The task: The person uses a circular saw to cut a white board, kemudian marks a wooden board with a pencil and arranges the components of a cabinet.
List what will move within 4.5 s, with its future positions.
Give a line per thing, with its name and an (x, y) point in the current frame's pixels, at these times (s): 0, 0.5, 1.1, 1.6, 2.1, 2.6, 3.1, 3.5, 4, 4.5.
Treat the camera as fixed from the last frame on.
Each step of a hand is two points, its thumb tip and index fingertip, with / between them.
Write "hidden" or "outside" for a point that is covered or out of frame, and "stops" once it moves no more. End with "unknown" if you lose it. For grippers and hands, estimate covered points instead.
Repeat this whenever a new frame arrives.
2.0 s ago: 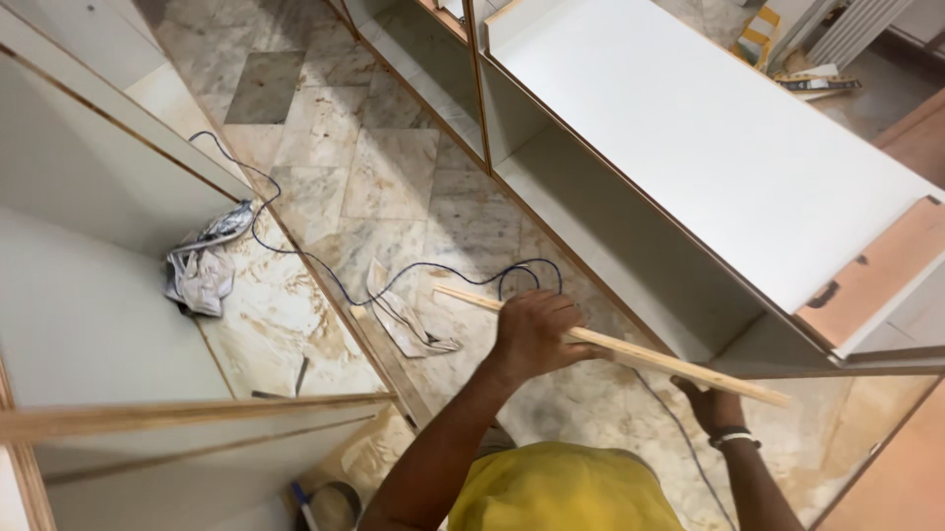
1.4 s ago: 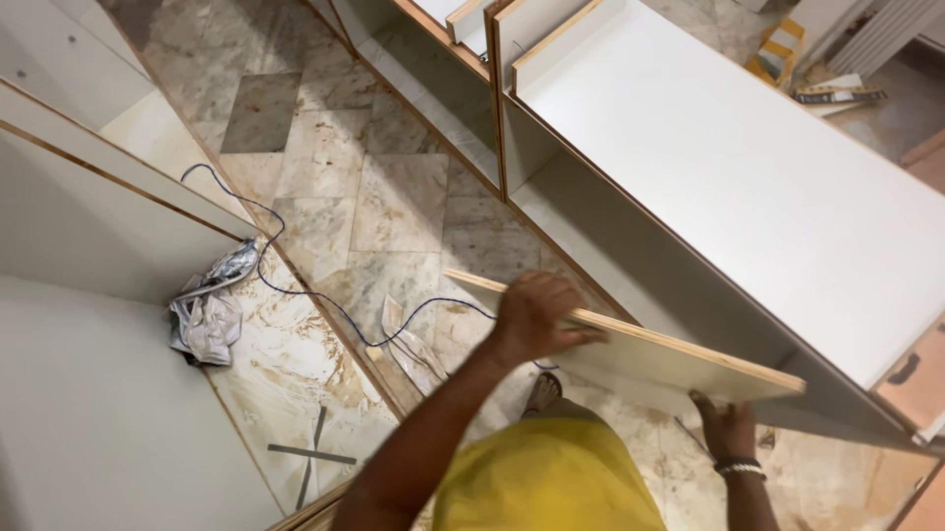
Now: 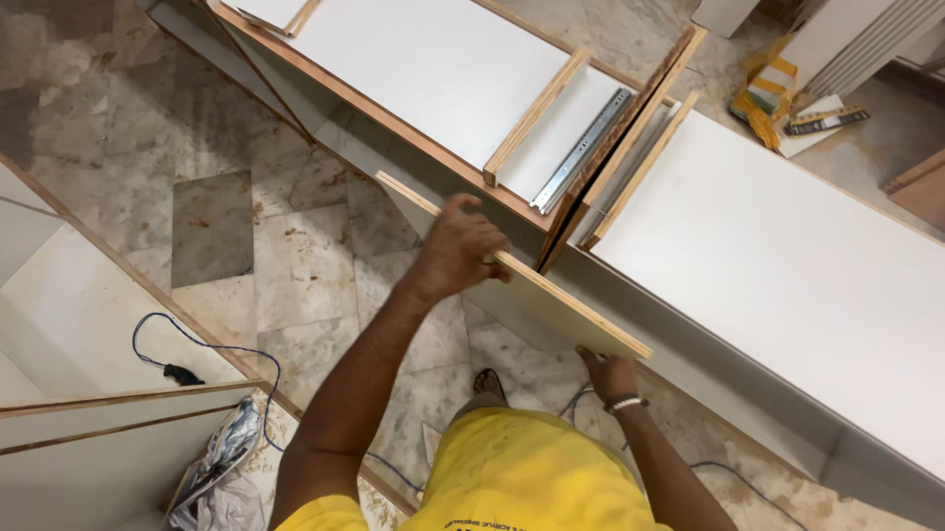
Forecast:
large grey laminated plywood panel: (517, 292) (536, 262) (525, 266) (548, 247) (510, 214) (497, 177) (501, 170) (590, 257) stops
left hand: (511, 283)/(502, 257) (541, 248)/(534, 210) (541, 246)/(513, 199) (433, 184)/(428, 178) (421, 141)/(422, 125) (411, 106)/(414, 102) (442, 105)/(404, 92) (505, 244)/(494, 232) (570, 272)/(540, 244) (622, 274)/(584, 255)
right hand: (582, 350)/(590, 345) (611, 320)/(617, 317) (626, 284)/(627, 287) (627, 281)/(635, 281) (589, 253)/(601, 253) (584, 204)/(603, 196) (595, 204)/(614, 182) (629, 254)/(633, 243) (651, 324)/(649, 317) (706, 372)/(708, 369)

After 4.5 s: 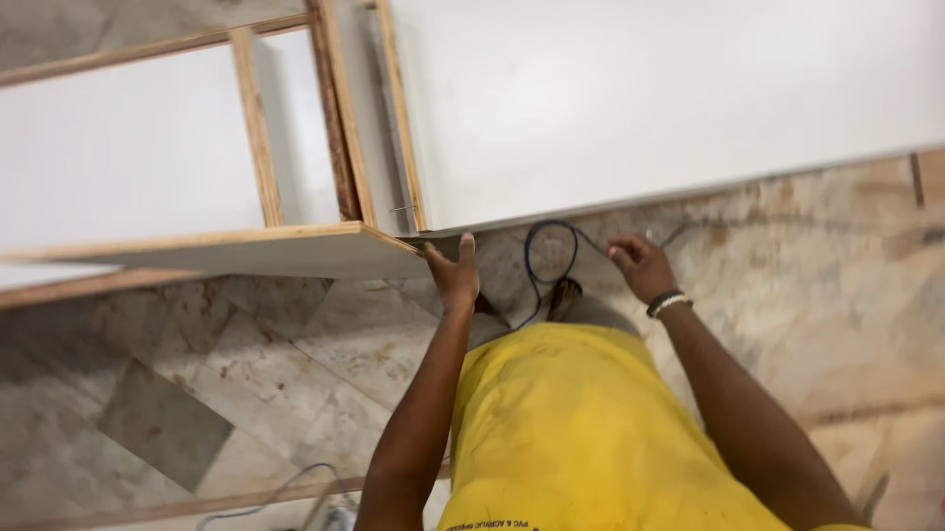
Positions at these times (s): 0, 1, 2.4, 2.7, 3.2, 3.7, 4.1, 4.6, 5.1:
narrow plywood strip with a white face: (400, 115) (534, 113) (688, 92) (685, 84) (679, 106) (744, 70) (725, 80) (727, 172) (494, 406)
narrow plywood strip with black marks: hidden outside (932, 13) (780, 62) (726, 100) (819, 40) (785, 61) (775, 157) (502, 416)
left hand: (476, 237)/(435, 238) (578, 214)/(562, 215) (717, 189)/(677, 191) (704, 168)/(671, 181) (781, 182)/(699, 176) (744, 183)/(700, 185) (753, 195)/(713, 198) (664, 239)/(626, 245) (493, 377)/(480, 374)
right hand: (610, 253)/(611, 245) (767, 153)/(761, 154) (885, 66)/(899, 42) (760, 109)/(737, 100) (701, 176)/(702, 133) (786, 131)/(788, 95) (770, 120)/(774, 82) (780, 190)/(769, 165) (582, 368)/(544, 341)

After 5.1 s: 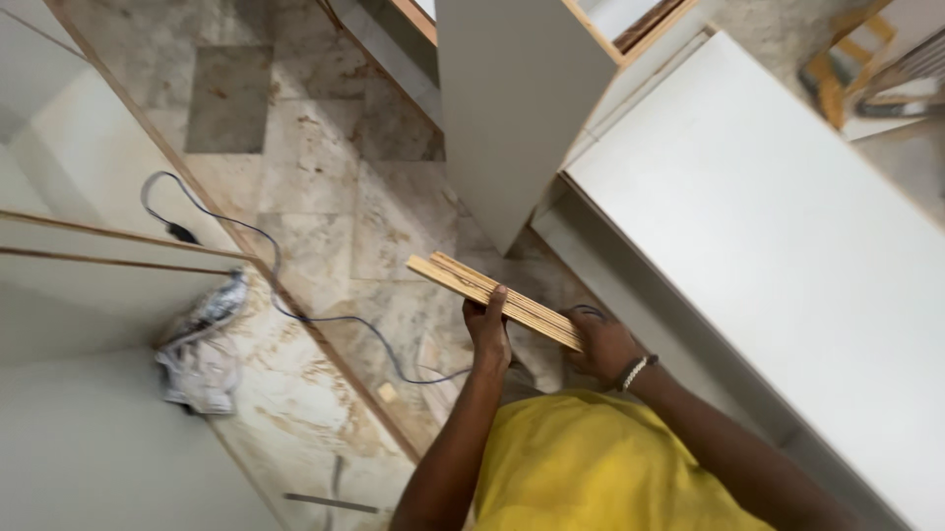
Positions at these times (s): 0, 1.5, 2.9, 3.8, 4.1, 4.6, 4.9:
large grey laminated plywood panel: (509, 103) (519, 40) (477, 43) (515, 46) (514, 39) (504, 33) (506, 34)
narrow plywood strip with a white face: (490, 302) outside outside stops
narrow plywood strip with black marks: (506, 296) outside outside outside outside outside outside
left hand: (507, 291)/(494, 286) outside outside (428, 29)/(415, 24) (418, 31)/(408, 19) (410, 13)/outside outside
right hand: (569, 352)/(567, 310) outside outside outside outside outside outside

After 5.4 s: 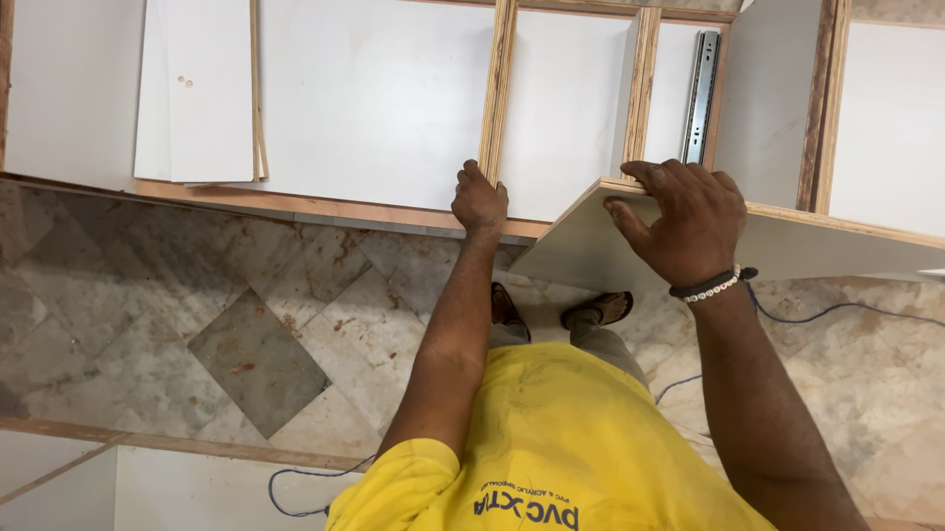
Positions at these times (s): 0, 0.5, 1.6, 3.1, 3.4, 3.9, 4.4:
large grey laminated plywood panel: (738, 243) (709, 241) (689, 239) (695, 236) stops
narrow plywood strip with a white face: (492, 91) (486, 135) (485, 145) (491, 123) stops
narrow plywood strip with black marks: (503, 91) (498, 137) (492, 147) (501, 120) (503, 119) (501, 119) (502, 127)
left hand: (501, 185)/(472, 168) (496, 249)/(470, 202) (482, 230)/(483, 212) (494, 195)/(474, 146) (494, 197)/(481, 145) (494, 196)/(485, 145) (507, 191)/(481, 145)

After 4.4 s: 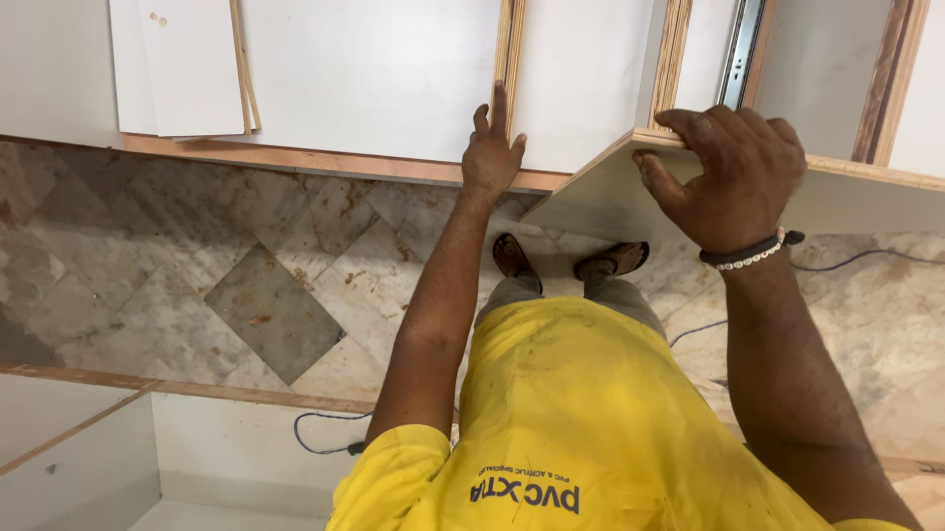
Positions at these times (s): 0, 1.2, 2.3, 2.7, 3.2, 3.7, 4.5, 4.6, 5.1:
large grey laminated plywood panel: (746, 195) (729, 193) (737, 187) (746, 189) (749, 188) (759, 187) (749, 183) (757, 183) (802, 176)
narrow plywood strip with a white face: (502, 62) (495, 93) (502, 78) (498, 79) (500, 75) (499, 74) (496, 88) (495, 83) (494, 70)
narrow plywood strip with black marks: (515, 65) (508, 90) (518, 73) (518, 73) (520, 68) (527, 66) (525, 79) (527, 74) (541, 57)
left hand: (520, 138)/(491, 85) (495, 187)/(483, 163) (517, 151)/(489, 129) (505, 176)/(484, 146) (514, 159)/(491, 147) (513, 164)/(486, 154) (496, 172)/(483, 164) (494, 170)/(483, 164) (487, 174)/(478, 162)
right hand: (649, 154)/(668, 132) (648, 156)/(668, 137) (645, 156)/(669, 132) (643, 156)/(668, 133) (643, 158)/(668, 135) (637, 157)/(668, 137) (641, 159)/(668, 137) (644, 158)/(670, 137) (632, 167)/(657, 131)

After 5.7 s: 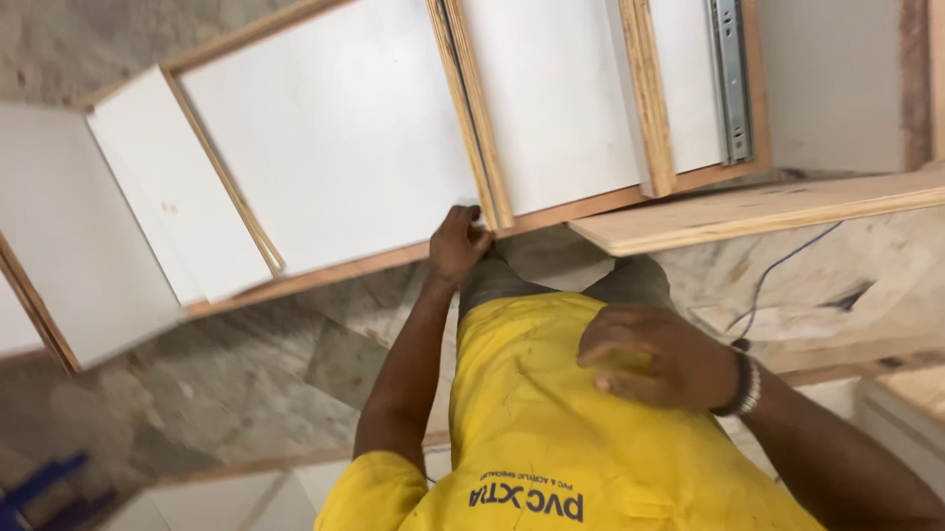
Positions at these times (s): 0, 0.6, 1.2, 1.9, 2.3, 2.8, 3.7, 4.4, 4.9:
narrow plywood strip with a white face: (461, 103) (470, 92) (459, 72) (454, 75) (446, 81) (454, 83) (459, 79) (463, 92) (466, 103)
narrow plywood strip with black marks: (478, 100) (484, 91) (474, 74) (476, 76) (468, 81) (474, 81) (476, 80) (478, 91) (480, 104)
left hand: (487, 227)/(471, 211) (441, 13)/outside outside outside outside outside outside outside outside
right hand: (604, 384)/(598, 362) (495, 224)/(500, 218) (481, 220)/(505, 204) (477, 219)/(507, 206) unknown

